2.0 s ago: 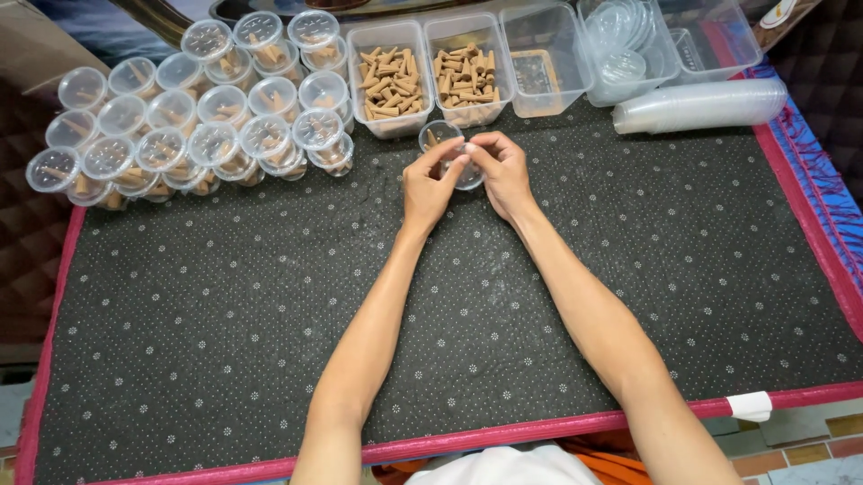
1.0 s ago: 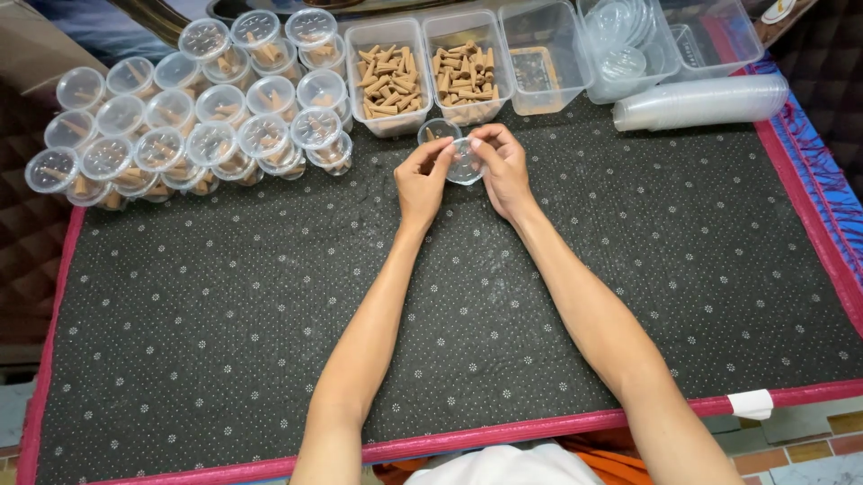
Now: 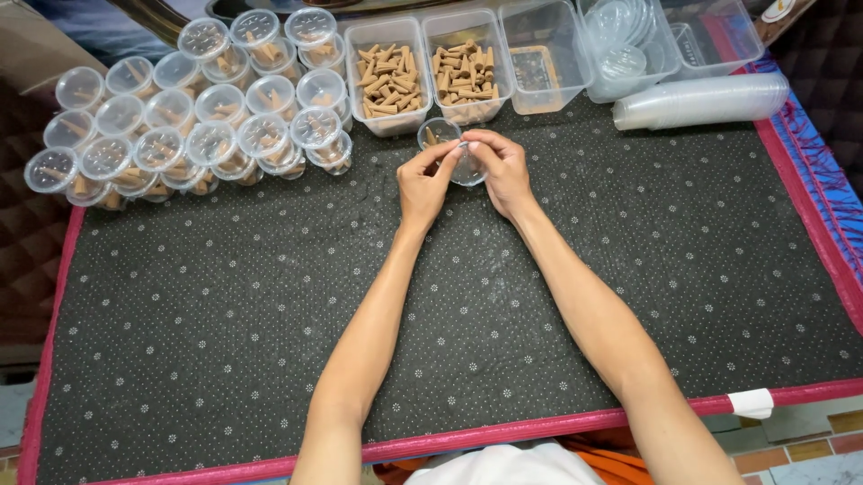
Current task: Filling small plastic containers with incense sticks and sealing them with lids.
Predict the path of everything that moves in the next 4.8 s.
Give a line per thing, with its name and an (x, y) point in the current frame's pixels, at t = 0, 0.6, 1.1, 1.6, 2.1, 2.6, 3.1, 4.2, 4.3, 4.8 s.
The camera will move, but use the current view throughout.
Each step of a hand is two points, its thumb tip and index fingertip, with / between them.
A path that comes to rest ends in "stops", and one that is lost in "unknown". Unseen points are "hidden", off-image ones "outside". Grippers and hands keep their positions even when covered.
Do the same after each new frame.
small clear plastic cup: (437, 136) (441, 141) (448, 158) (442, 156) (448, 143) (449, 149) (449, 152) (452, 158) stops
round clear perforated lid: (467, 163) (500, 130) (464, 144) (454, 145) (448, 133) (450, 141) (450, 144) (453, 153) stops
left hand: (461, 151)/(461, 139) (456, 159)/(435, 153) (466, 171)/(443, 142) (459, 160)/(431, 142) (454, 154)/(421, 125) (448, 147)/(436, 116) (434, 141)/(433, 125) (448, 144)/(444, 127) (449, 147)/(435, 120) (436, 136)/(440, 133)
right hand: (468, 144)/(465, 132) (518, 117)/(523, 113) (459, 148)/(450, 122) (454, 158)/(442, 135) (470, 138)/(472, 131) (449, 158)/(461, 119) (453, 157)/(459, 126) (445, 174)/(455, 123) (447, 171)/(455, 124) (447, 175)/(452, 132)

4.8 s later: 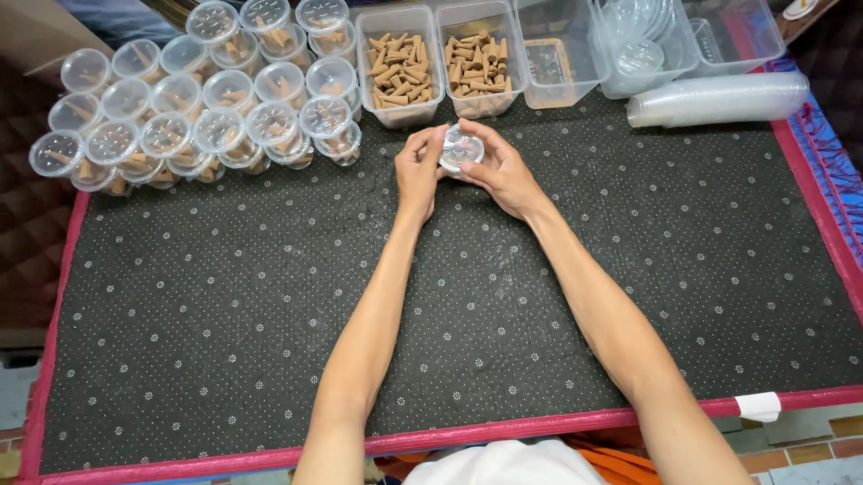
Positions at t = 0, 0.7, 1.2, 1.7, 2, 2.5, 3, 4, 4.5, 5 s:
left hand: (443, 128)/(447, 125) (439, 133)/(443, 129) (437, 132)/(436, 127) (460, 143)/(443, 114) (441, 135)/(439, 130) (446, 135)/(436, 117) (449, 136)/(454, 125) (442, 136)/(439, 126) (459, 143)/(454, 122) (447, 134)/(452, 132)
right hand: (454, 168)/(460, 124) (452, 171)/(460, 124) (460, 156)/(465, 136) (454, 162)/(463, 121) (461, 154)/(469, 137) (462, 153)/(465, 132) (454, 170)/(462, 123) (464, 156)/(474, 141) (456, 167)/(466, 129) (453, 174)/(462, 128)

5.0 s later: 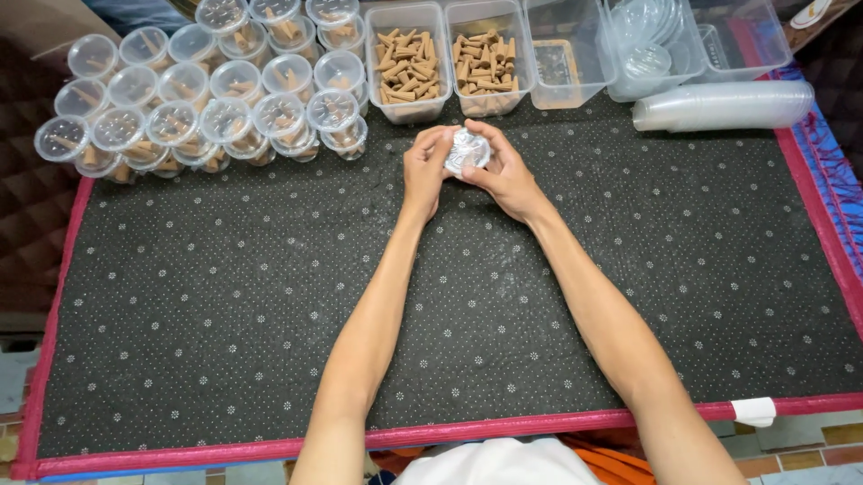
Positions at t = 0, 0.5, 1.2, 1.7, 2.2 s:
small clear plastic cup: (465, 154) (465, 144) (254, 59) (185, 31) (204, 29)
round clear perforated lid: (467, 150) (465, 137) (251, 48) (181, 24) (199, 17)
left hand: (452, 131)/(458, 128) (448, 127)/(445, 121) (229, 81)/(213, 48) (175, 26)/(156, 6) (166, 20)/outside
right hand: (458, 171)/(468, 125) (464, 155)/(474, 132) (220, 71)/(217, 29) (160, 9)/(160, 6) (176, 5)/outside

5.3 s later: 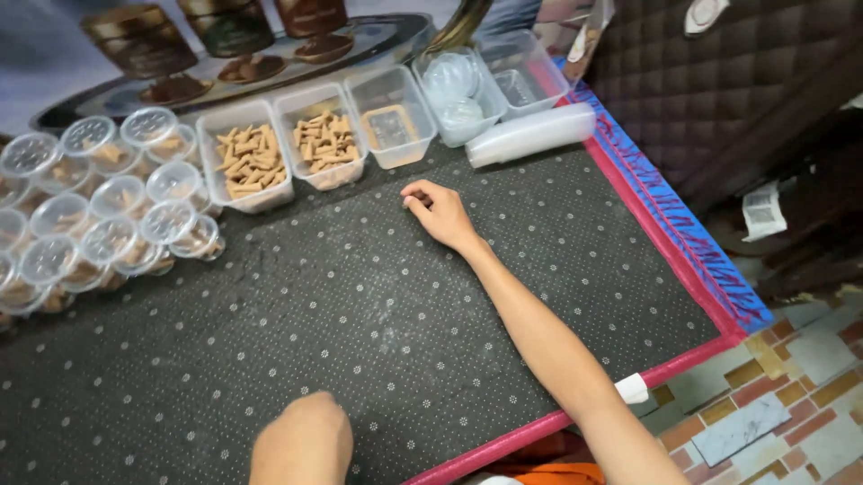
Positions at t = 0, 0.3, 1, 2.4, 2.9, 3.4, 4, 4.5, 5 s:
small clear plastic cup: hidden hidden (477, 147) (329, 199) (329, 199) (324, 199) (312, 204) (315, 198) (321, 197)
brown incense cone: hidden hidden hidden hidden hidden (305, 127) (309, 197) stops
left hand: (323, 454)/(327, 430) (475, 162)/(474, 156) (485, 166)/(460, 135) (336, 226)/(314, 210) (334, 221)/(313, 213) (336, 222)/(302, 193) (326, 220)/(302, 196) stops
right hand: (408, 196)/(402, 192) (465, 156)/(457, 145) (504, 149)/(504, 138) (354, 137)/(346, 130) (331, 119)/(334, 121) (313, 127)/(308, 120) (325, 203)/(324, 199) (318, 183)/(314, 182) (327, 114)/(329, 118)

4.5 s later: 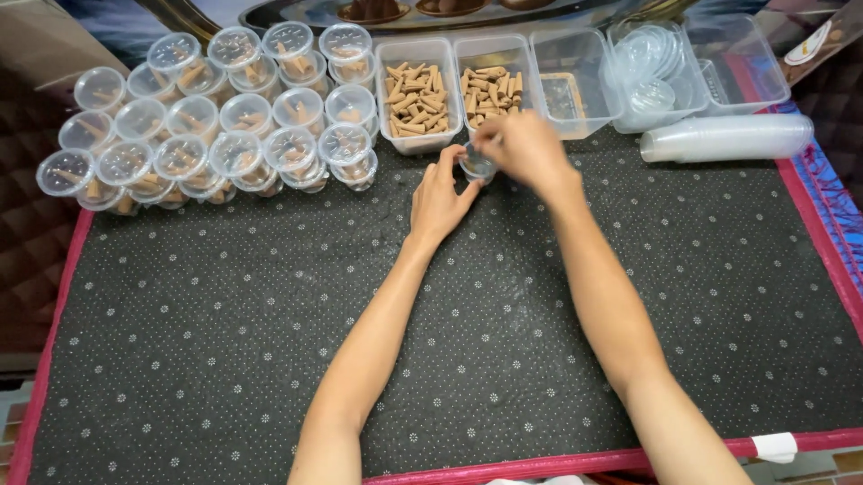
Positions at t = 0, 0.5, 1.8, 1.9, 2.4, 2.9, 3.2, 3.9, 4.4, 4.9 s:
right hand: (481, 146)/(476, 144) (492, 73)/(491, 79) (483, 160)/(485, 156) (483, 160)/(485, 156) (485, 89)/(479, 98) (475, 77)/(472, 84) (494, 77)/(482, 79) (487, 168)/(484, 165) (492, 148)/(486, 146) (479, 93)/(496, 92)

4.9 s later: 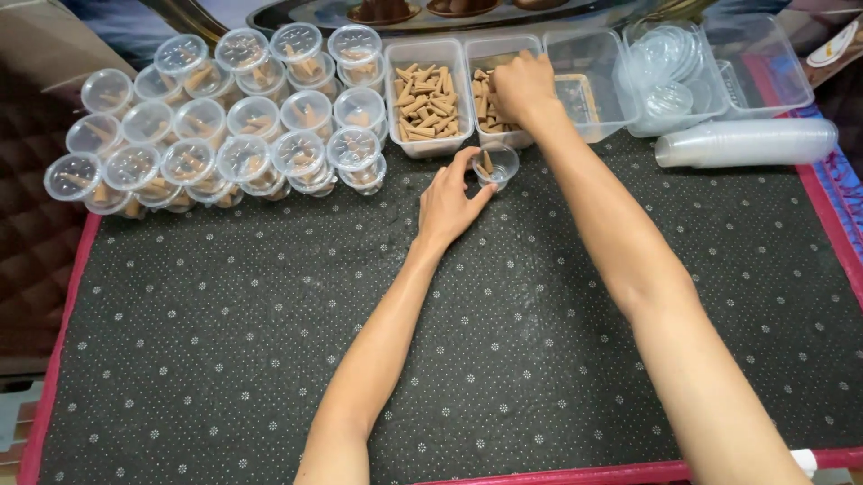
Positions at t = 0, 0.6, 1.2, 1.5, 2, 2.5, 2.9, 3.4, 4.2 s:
small clear plastic cup: (495, 166) (497, 167) (511, 169) (601, 170) (647, 156) (645, 156) (641, 153) stops
round clear perforated lid: hidden hidden hidden hidden hidden hidden (668, 55) (666, 133) (622, 193)
brown incense cone: (487, 162) (487, 162) (487, 162) (583, 160) (628, 153) (629, 155) (629, 150) stops
left hand: (493, 187)/(478, 154) (496, 190)/(481, 153) (510, 195)/(500, 154) (597, 190)/(594, 149) (637, 181)/(634, 139) (636, 178)/(630, 141) (635, 175)/(624, 138) (604, 165)/(601, 132) (618, 178)/(625, 169)
right hand: (489, 94)/(506, 93) (516, 122)/(513, 120) (524, 179)/(518, 174) (619, 169)/(604, 165) (683, 96)/(677, 86) (653, 68)/(664, 42) (672, 62)/(687, 39) (669, 133)/(671, 120) (630, 173)/(628, 160)

